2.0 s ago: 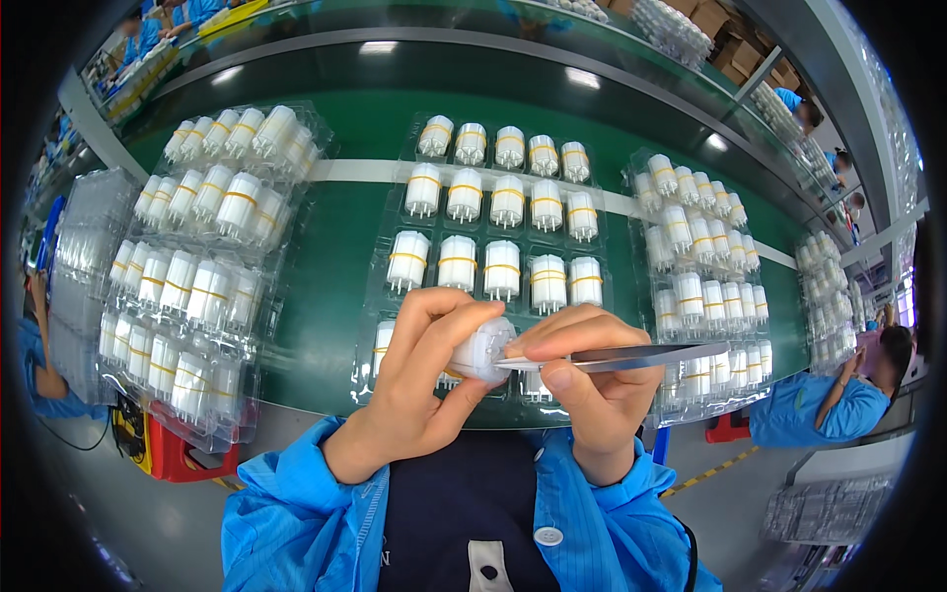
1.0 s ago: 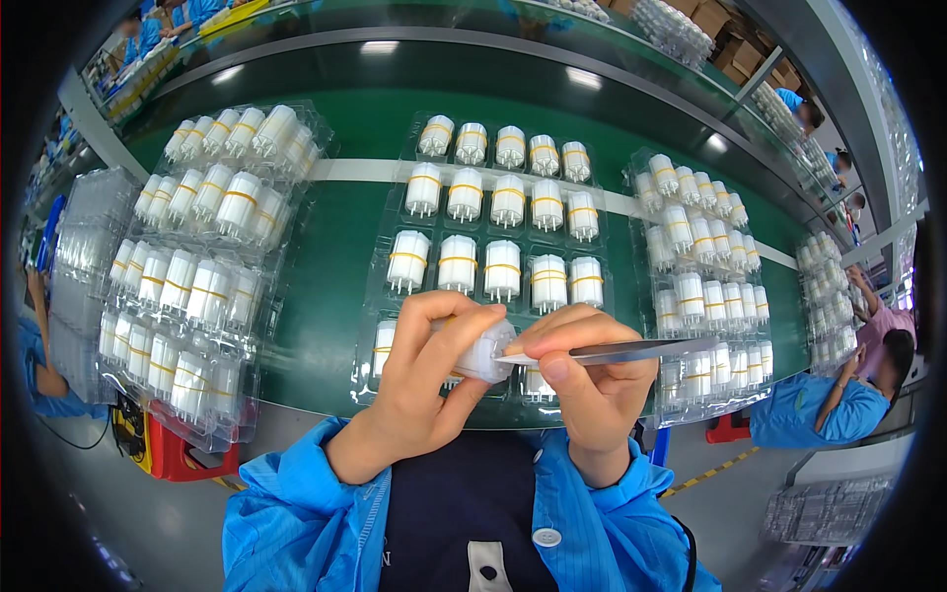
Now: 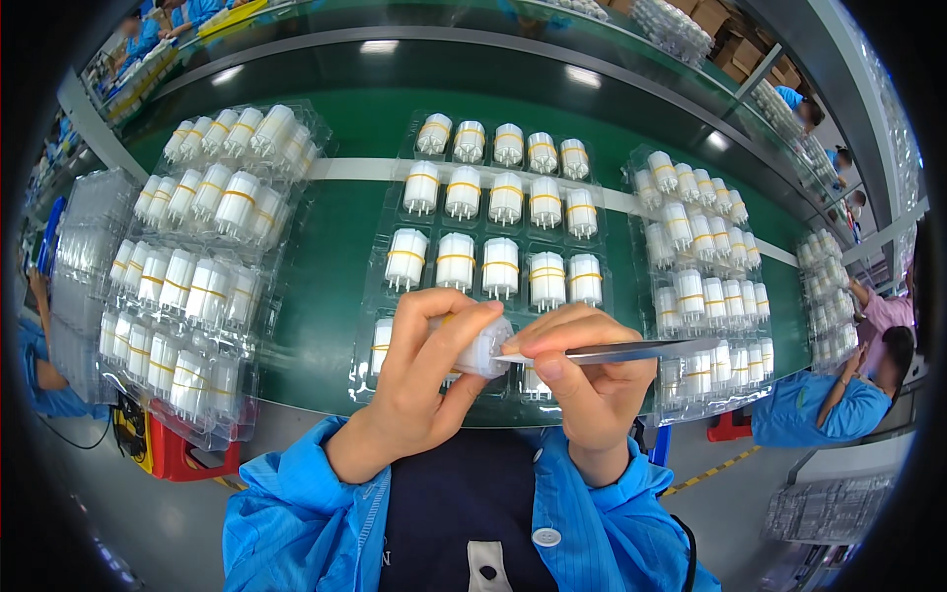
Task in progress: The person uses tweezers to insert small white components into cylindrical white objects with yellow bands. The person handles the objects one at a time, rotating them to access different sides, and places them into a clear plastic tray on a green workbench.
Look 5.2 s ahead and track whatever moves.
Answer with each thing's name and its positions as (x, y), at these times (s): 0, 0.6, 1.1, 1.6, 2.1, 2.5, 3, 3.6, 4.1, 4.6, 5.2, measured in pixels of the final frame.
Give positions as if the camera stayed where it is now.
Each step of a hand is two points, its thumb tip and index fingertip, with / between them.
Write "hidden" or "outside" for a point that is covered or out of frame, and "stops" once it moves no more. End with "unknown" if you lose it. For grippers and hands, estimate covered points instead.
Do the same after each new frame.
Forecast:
white cylinder with yellow band: (479, 345) (475, 343) (479, 346) (476, 347) (481, 365) (480, 370) (474, 345) (470, 344) (469, 343) (468, 341) (468, 355)
metal tweezers with white tips: (607, 352) (599, 364) (618, 356) (604, 380) (604, 387) (613, 383) (597, 366) (596, 358) (592, 353) (590, 360) (589, 361)
left hand: (477, 366)/(498, 307) (478, 364)/(495, 309) (487, 364)/(494, 307) (490, 369)/(495, 299) (502, 408)/(514, 322) (500, 409)/(516, 332) (490, 364)/(490, 307) (482, 356)/(482, 308) unknown
right hand: (526, 363)/(524, 345) (516, 360)/(514, 349) (539, 362)/(537, 342) (516, 378)/(518, 350) (514, 383)/(519, 358) (513, 385)/(514, 367) (522, 367)/(521, 342) (520, 357)/(517, 336) (515, 353)/(516, 332) (509, 352)/(507, 334) (514, 356)/(516, 333)

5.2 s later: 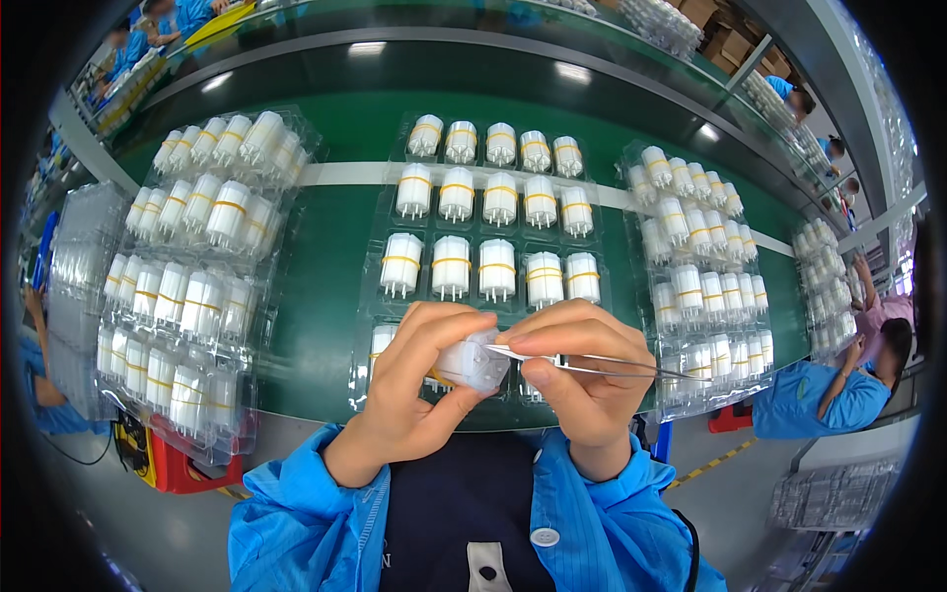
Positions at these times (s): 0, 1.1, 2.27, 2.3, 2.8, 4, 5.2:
white cylinder with yellow band: (468, 361) (468, 360) (469, 342) stops
metal tweezers with white tips: (592, 364) (595, 368) (592, 364) (592, 364) (590, 359) (602, 354) (595, 342)
left hand: (479, 389)/(486, 319) (478, 378)/(485, 317) (471, 370)/(474, 301) (471, 369)/(474, 301) (471, 371)/(473, 301) (463, 368)/(482, 307) (464, 361)/(482, 307)

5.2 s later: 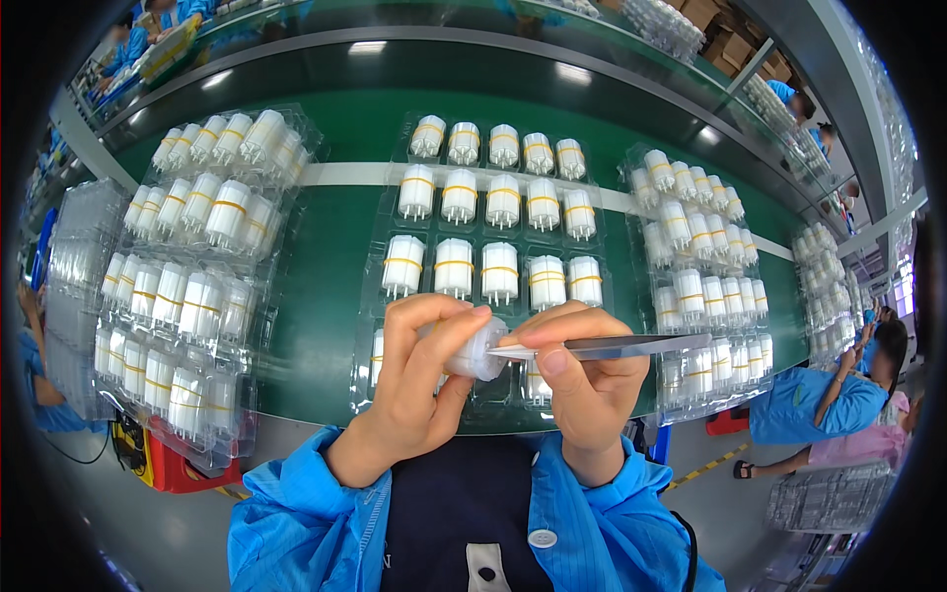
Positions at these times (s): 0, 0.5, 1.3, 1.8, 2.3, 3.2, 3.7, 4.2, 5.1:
left hand: (468, 365)/(487, 312) (467, 363)/(488, 308) (464, 362)/(482, 319) (466, 360)/(484, 318) (461, 360)/(481, 314) (464, 380)/(477, 315) (463, 376)/(475, 317) (469, 377)/(478, 318) (464, 376)/(468, 314)
right hand: (529, 356)/(526, 338) (515, 356)/(517, 341) (520, 359)/(522, 334) (522, 356)/(524, 337) (510, 352)/(509, 336) (525, 356)/(528, 334) (525, 354)/(528, 335) (526, 349)/(526, 334) (518, 354)/(519, 334)

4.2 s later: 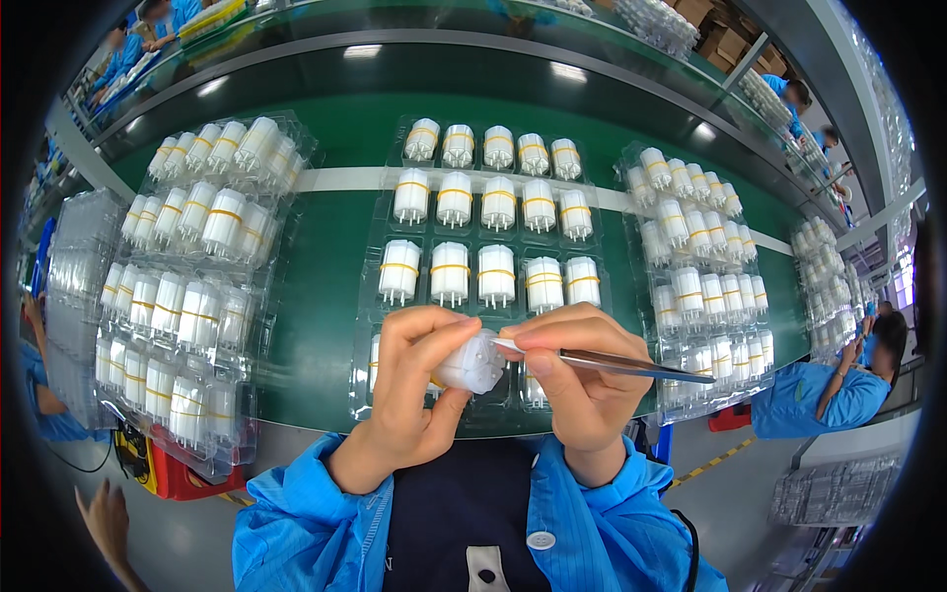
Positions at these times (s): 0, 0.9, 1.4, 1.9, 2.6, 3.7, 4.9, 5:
metal tweezers with white tips: (601, 361) (597, 369) (600, 368) (591, 382) (580, 394) (591, 373) (588, 365) (595, 339)
left hand: (467, 381)/(473, 323) (461, 380)/(463, 318) (461, 374)/(476, 322) (471, 357)/(467, 305) (466, 359)/(470, 307) (465, 364)/(463, 317) (459, 361)/(465, 313) (469, 369)/(465, 308)
right hand: (522, 353)/(521, 338) (514, 358)/(514, 338) (512, 355)/(510, 335) (506, 375)/(507, 352) (487, 380)/(492, 357) (510, 364)/(512, 345) (508, 350)/(504, 333) (525, 347)/(521, 326)

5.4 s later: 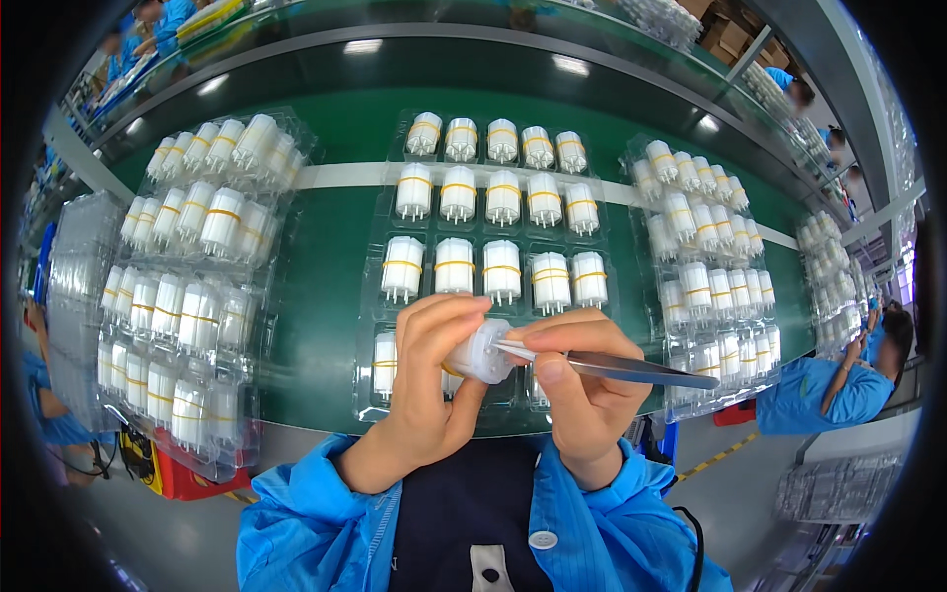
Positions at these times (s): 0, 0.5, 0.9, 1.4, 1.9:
metal tweezers with white tips: (608, 366) (604, 365) (605, 363) (606, 369) (623, 340)
left hand: (483, 360)/(474, 311) (478, 358)/(477, 320) (472, 363)/(483, 314) (470, 363)/(490, 320) (480, 385)/(475, 315)
right hand: (532, 359)/(531, 338) (528, 361)/(528, 343) (524, 358)/(524, 343) (521, 363)/(524, 347) (550, 352)/(546, 327)

